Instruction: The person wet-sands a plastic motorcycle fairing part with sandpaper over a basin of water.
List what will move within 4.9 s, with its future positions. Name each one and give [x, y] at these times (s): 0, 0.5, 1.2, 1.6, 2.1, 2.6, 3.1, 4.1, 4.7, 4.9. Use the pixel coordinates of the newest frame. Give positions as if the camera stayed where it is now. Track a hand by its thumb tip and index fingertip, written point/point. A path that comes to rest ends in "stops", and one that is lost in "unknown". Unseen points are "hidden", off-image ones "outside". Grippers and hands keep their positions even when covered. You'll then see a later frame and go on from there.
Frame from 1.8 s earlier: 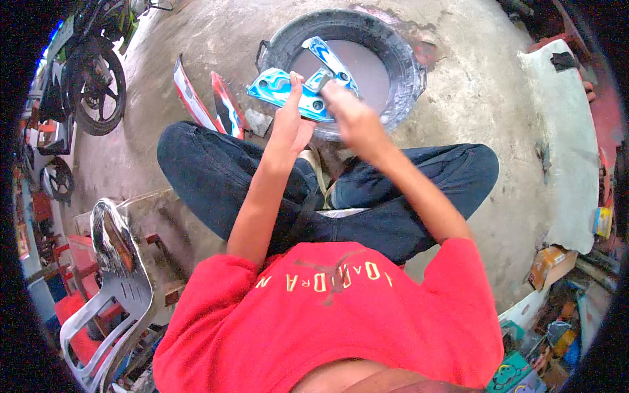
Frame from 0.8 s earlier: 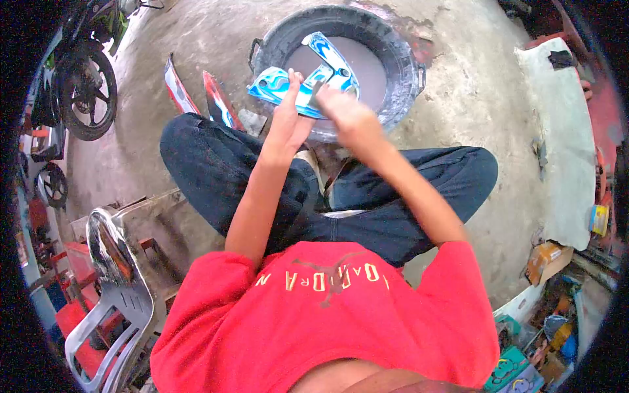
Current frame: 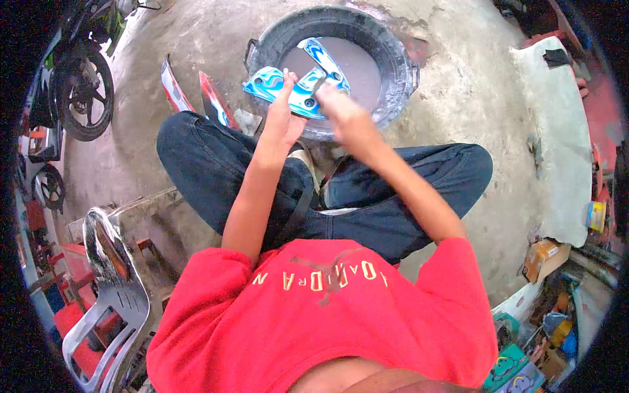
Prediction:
dark sandpaper piece: [321, 86] [340, 78] [337, 77] [312, 104] [328, 88] [333, 81] [319, 97] [337, 71] [334, 75] [326, 83]
right hand: [333, 110]/[321, 91] [342, 99]/[336, 81] [339, 108]/[329, 88] [329, 121]/[315, 103] [337, 107]/[329, 87] [342, 100]/[333, 79] [332, 102]/[328, 86] [341, 96]/[333, 78] [341, 94]/[331, 77] [337, 103]/[326, 84]

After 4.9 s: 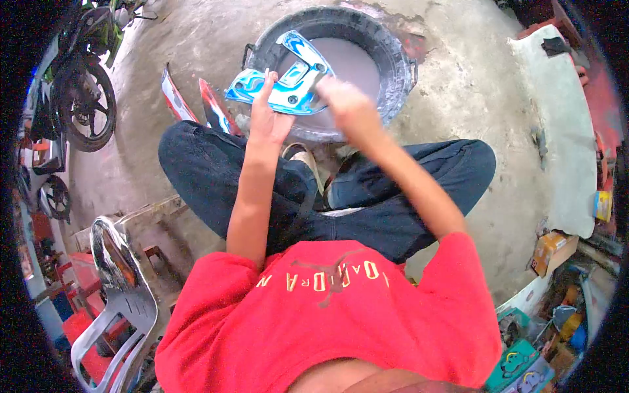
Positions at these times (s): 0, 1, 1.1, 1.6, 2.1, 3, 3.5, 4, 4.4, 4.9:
blue and white swirl-patterned fairing part: [301, 84] [303, 88] [302, 87] [303, 88] [304, 88] [299, 89] [293, 98] [298, 95] [310, 84] [318, 93]
dark sandpaper piece: [319, 84] [330, 78] [301, 109] [324, 83] [321, 79] [356, 76] [339, 95] [339, 83] [340, 64] [338, 77]
left hand: [271, 75]/[278, 73] [273, 78]/[277, 76] [274, 76]/[278, 73] [272, 77]/[278, 75] [271, 78]/[278, 76] [273, 78]/[279, 78] [278, 82]/[285, 81] [283, 80]/[291, 79] [294, 66]/[306, 64] [300, 71]/[309, 72]
right hand: [332, 103]/[320, 85] [341, 98]/[330, 80] [318, 123]/[307, 107] [335, 100]/[326, 82] [329, 102]/[323, 82] [355, 71]/[359, 67] [336, 102]/[340, 96] [335, 78]/[334, 79] [331, 61]/[333, 58] [339, 84]/[326, 68]

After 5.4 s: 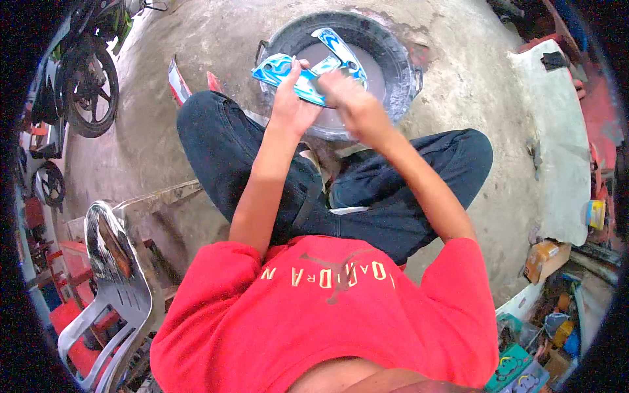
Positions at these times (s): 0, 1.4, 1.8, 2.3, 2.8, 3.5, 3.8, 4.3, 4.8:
blue and white swirl-patterned fairing part: [319, 79] [326, 70] [321, 71] [325, 75] [331, 78] [320, 66] [321, 78] [316, 85] [313, 85]
dark sandpaper piece: [323, 88] [321, 88] [327, 82] [315, 97] [380, 78] [380, 71] [339, 81] [357, 68] [332, 90]
left hand: [292, 61]/[307, 63] [297, 60]/[305, 56] [291, 65]/[300, 62] [297, 64]/[305, 63] [305, 67]/[311, 59] [314, 70]/[312, 56] [304, 65]/[324, 57] [288, 62]/[309, 49] [280, 62]/[308, 51]
right hand: [335, 101]/[325, 80] [337, 108]/[321, 85] [340, 103]/[327, 79] [332, 114]/[315, 94] [377, 64]/[370, 65] [393, 60]/[385, 60] [359, 93]/[341, 66] [360, 82]/[352, 57] [330, 116]/[332, 77]

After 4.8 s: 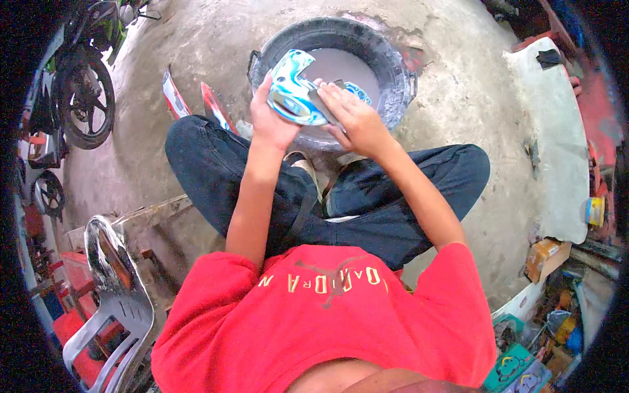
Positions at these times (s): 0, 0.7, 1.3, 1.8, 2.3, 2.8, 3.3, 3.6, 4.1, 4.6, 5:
blue and white swirl-patterned fairing part: [304, 98] [290, 97] stops
dark sandpaper piece: [323, 103] [310, 104] [313, 100] [309, 100] [335, 87] [333, 87] [307, 108] [307, 107] [338, 88] [313, 97] [340, 87]
left hand: [270, 76]/[298, 64] [266, 92]/[285, 69] [272, 93]/[284, 71] [273, 94]/[283, 65] [270, 91]/[285, 67] [268, 92]/[285, 70] [267, 91]/[285, 67] [264, 90]/[283, 69] stops
right hand: [322, 130]/[323, 90] [326, 119]/[313, 95] [329, 112]/[319, 93] [332, 118]/[316, 98] [340, 103]/[328, 84] [339, 101]/[331, 80] [323, 126]/[310, 107] [327, 123]/[312, 106] [344, 105]/[333, 84] [336, 115]/[316, 97] [345, 102]/[334, 81]

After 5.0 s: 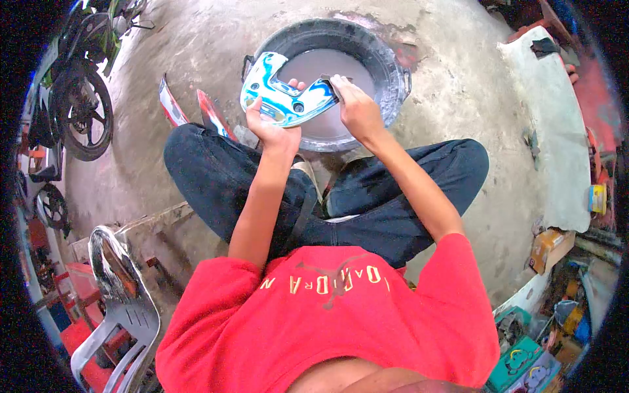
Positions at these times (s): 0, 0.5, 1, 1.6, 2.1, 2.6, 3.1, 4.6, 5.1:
dark sandpaper piece: [333, 87] [302, 107] [313, 100] [319, 99] [322, 90] [295, 123] [331, 85] [330, 80] [302, 104]
right hand: [338, 102]/[326, 82] [328, 121]/[312, 104] [329, 118]/[316, 100] [327, 115]/[317, 95] [328, 106]/[320, 85] [311, 136]/[298, 117] [343, 92]/[339, 80] [337, 101]/[325, 81] [325, 117]/[313, 98]

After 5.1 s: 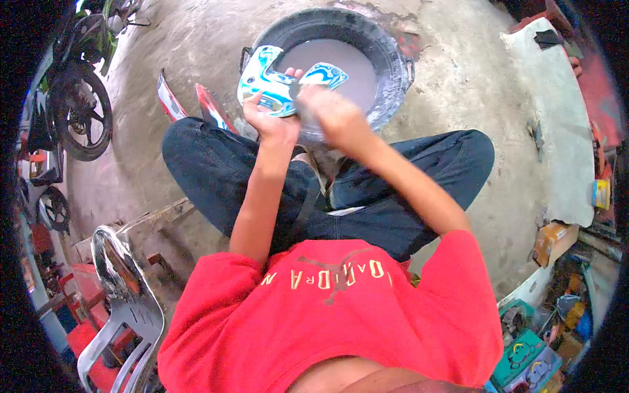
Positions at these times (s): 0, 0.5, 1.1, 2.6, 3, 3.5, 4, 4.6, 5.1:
dark sandpaper piece: [299, 96] [315, 87] [323, 73] [316, 80] [336, 67] [295, 106] [321, 73] [335, 58] [294, 104]
right hand: [323, 110]/[311, 90] [330, 103]/[316, 84] [336, 91]/[325, 71] [327, 97]/[316, 74] [336, 87]/[328, 66] [312, 123]/[292, 105] [326, 95]/[319, 71] [341, 76]/[333, 51] [306, 124]/[291, 102]

